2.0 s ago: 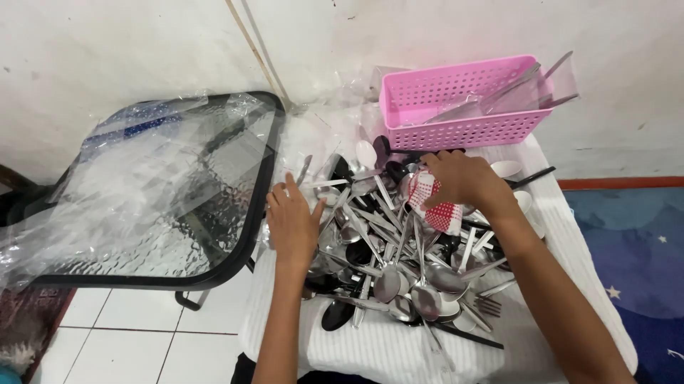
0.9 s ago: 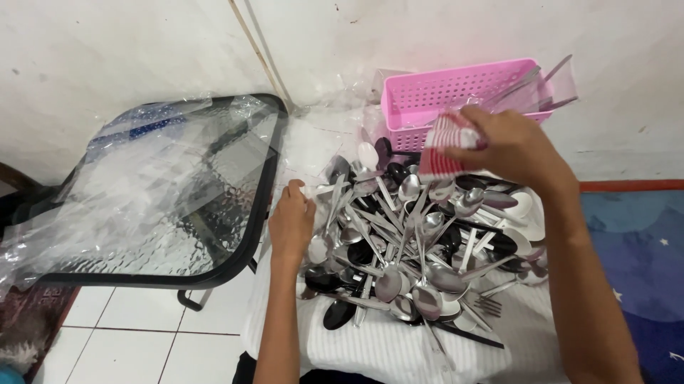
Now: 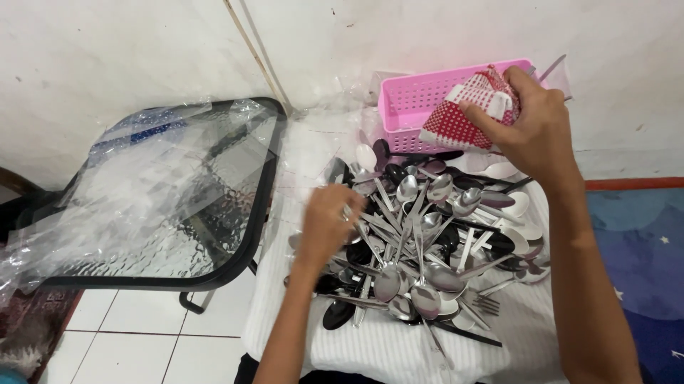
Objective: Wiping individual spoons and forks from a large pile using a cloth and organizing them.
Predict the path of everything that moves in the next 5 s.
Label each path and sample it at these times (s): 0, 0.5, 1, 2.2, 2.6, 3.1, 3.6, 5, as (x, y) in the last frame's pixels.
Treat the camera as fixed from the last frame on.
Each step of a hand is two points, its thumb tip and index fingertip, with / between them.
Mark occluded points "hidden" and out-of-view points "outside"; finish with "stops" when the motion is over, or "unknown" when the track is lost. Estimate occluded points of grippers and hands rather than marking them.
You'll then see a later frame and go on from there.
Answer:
red and white checkered cloth: (470, 111) (465, 114) (455, 121) (452, 120) (444, 116) (439, 165) (440, 187) (414, 181)
steel spoon: hidden hidden hidden (373, 219) (396, 178) (385, 190) (370, 208) (379, 201)
left hand: (362, 200)/(362, 208) (379, 233)/(408, 237) (361, 242)/(408, 227) (394, 220)/(402, 219) (387, 208)/(388, 200) (389, 206)/(390, 191) (380, 190)/(399, 201) (390, 183)/(407, 164)
right hand: (464, 104)/(493, 106) (457, 110)/(490, 111) (446, 118)/(481, 117) (448, 115)/(477, 112) (444, 127)/(460, 82) (446, 166)/(455, 150) (444, 178)/(449, 165) (398, 235)/(408, 227)

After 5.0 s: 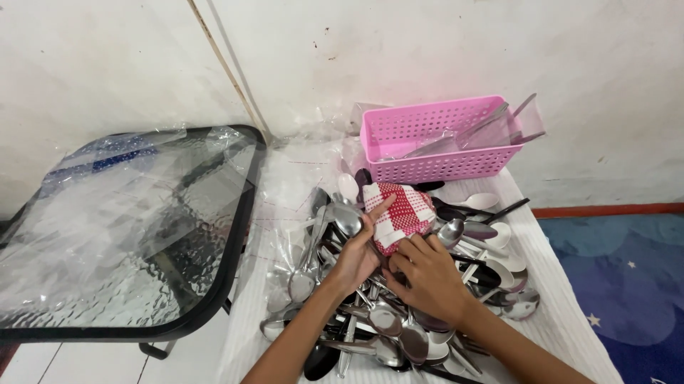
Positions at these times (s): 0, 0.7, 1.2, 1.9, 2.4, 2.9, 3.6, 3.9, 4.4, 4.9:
red and white checkered cloth: (399, 214) (379, 209) (376, 210) (350, 200) (375, 205) (379, 209) (361, 223) (360, 220) (366, 218) (374, 228)
steel spoon: (363, 235) (392, 207) (404, 223) (397, 214) (402, 210) (397, 215) (384, 232) (392, 228) (400, 217) (394, 239)
left hand: (374, 217)/(391, 197) (344, 206)/(365, 188) (370, 219)/(358, 200) (345, 215)/(323, 203) (344, 205)/(351, 191) (361, 221)/(366, 199) (382, 221)/(370, 214) (382, 224)/(369, 216) (384, 237)/(365, 228) (390, 227)/(383, 221)
right hand: (384, 271)/(393, 262) (411, 239)/(417, 241) (415, 236)/(410, 247) (409, 240)/(407, 238) (410, 241)/(409, 237) (408, 247)/(400, 242) (396, 266)/(391, 256) (421, 249)/(417, 240) (433, 221)/(436, 221) (401, 261)/(401, 269)

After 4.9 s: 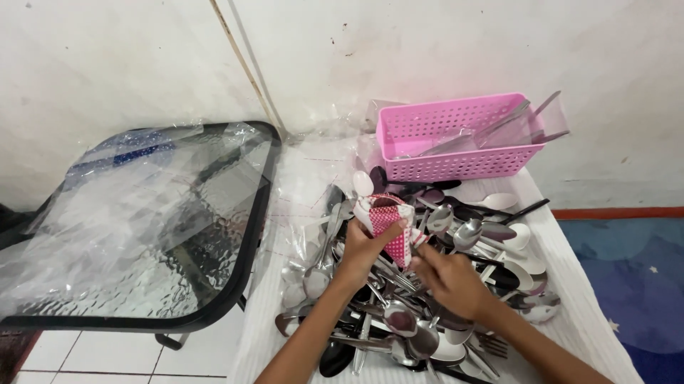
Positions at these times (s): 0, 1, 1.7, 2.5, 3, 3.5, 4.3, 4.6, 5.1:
red and white checkered cloth: (389, 225) (377, 217) (381, 223) (368, 215) (377, 220) (390, 232) (369, 212) (379, 223) (380, 222)
steel spoon: (409, 237) (403, 226) (405, 235) (405, 220) (413, 223) (403, 227) (411, 220) (412, 229) (405, 229)
left hand: (406, 225)/(399, 218) (391, 225)/(372, 211) (394, 218)/(378, 201) (373, 226)/(372, 205) (387, 231)/(382, 210) (401, 222)/(397, 215) (376, 217)/(377, 204) (382, 233)/(393, 220) (402, 213)/(378, 207)
right hand: (416, 259)/(415, 267) (425, 244)/(426, 249) (417, 256)/(418, 266) (436, 231)/(442, 235) (441, 230)/(446, 233) (420, 251)/(422, 257) (449, 235)/(439, 234) (443, 237)/(434, 239) (419, 244)/(416, 258)

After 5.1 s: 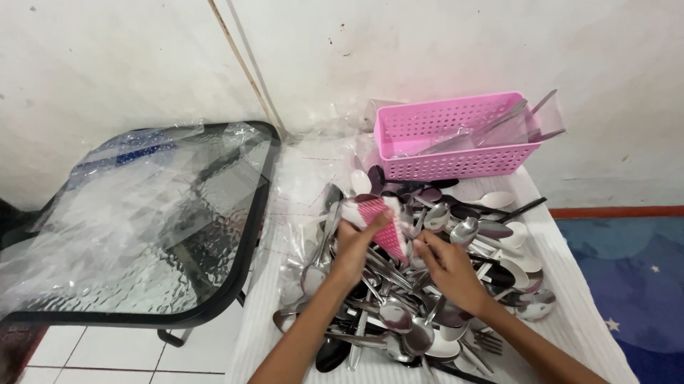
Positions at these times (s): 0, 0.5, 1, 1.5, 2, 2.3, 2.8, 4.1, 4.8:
red and white checkered cloth: (377, 223) (365, 216) (353, 204) (386, 244) (392, 254) (390, 253) (399, 251) (436, 240) (436, 257)
steel spoon: (402, 229) (401, 221) (426, 192) (400, 206) (389, 214) (389, 216) (378, 210) (411, 228) (395, 219)
left hand: (398, 214)/(375, 207) (385, 222)/(369, 211) (381, 205)/(338, 185) (377, 204)/(376, 195) (390, 208)/(399, 215) (394, 205)/(391, 214) (385, 199)/(389, 208) (416, 233)/(412, 232) (398, 214)/(405, 220)
right hand: (416, 244)/(413, 259) (422, 234)/(424, 243) (453, 212)/(452, 224) (426, 224)/(422, 246) (412, 233)/(411, 251) (391, 270)/(401, 234) (409, 259)/(406, 234) (428, 238)/(431, 219) (415, 257)/(434, 239)

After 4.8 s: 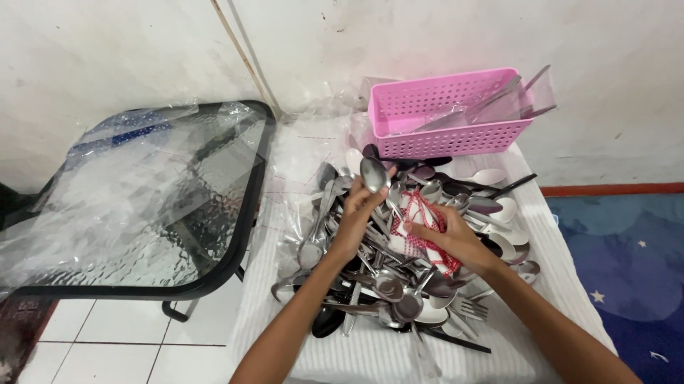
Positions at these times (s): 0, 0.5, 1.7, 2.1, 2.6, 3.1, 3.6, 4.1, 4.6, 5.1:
red and white checkered cloth: (425, 230) (422, 230) (427, 222) (442, 186) (438, 186) (438, 198) (450, 194) (442, 203) (443, 204) (448, 192)
steel spoon: (386, 194) (374, 187) (358, 180) (399, 196) (408, 199) (421, 207) (416, 196) (421, 200) (421, 204) (411, 192)
left hand: (388, 189)/(396, 195) (373, 179)/(381, 185) (364, 188)/(375, 191) (398, 204)/(408, 213) (410, 213)/(419, 217) (418, 226)/(417, 234) (398, 210)/(391, 216) (407, 216)/(404, 223) (411, 220)/(410, 226) (388, 210)/(382, 218)
right hand: (404, 230)/(424, 213) (397, 232)/(411, 219) (406, 220)/(414, 208) (454, 179)/(446, 173) (452, 170)/(425, 163) (424, 195)/(426, 193) (429, 199)/(448, 186) (429, 205)/(441, 191) (420, 197)/(430, 200) (438, 197)/(452, 184)

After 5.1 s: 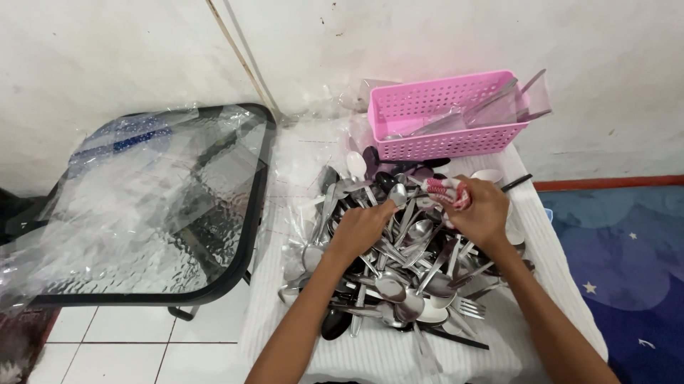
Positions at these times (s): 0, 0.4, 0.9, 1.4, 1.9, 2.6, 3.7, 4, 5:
red and white checkered cloth: (447, 195) (440, 205) (448, 201) (448, 197) (449, 194) (440, 197) (433, 197) (446, 189) (441, 197)
steel spoon: (411, 195) (406, 211) (413, 212) (414, 207) (415, 209) (420, 206) (426, 196) (425, 204) (409, 205)
left hand: (389, 213)/(384, 221) (396, 217)/(396, 218) (398, 215)/(398, 220) (400, 212)/(395, 220) (410, 213)/(404, 215) (412, 219)/(406, 224) (414, 218)/(413, 221) (416, 219)/(416, 224) (401, 213)/(395, 213)
right hand: (438, 200)/(450, 187) (409, 216)/(413, 208) (420, 226)/(426, 198) (427, 214)/(437, 188) (430, 199)/(433, 189) (437, 193)/(442, 181) (426, 193)/(431, 178) (430, 181)/(441, 170) (422, 199)/(430, 192)

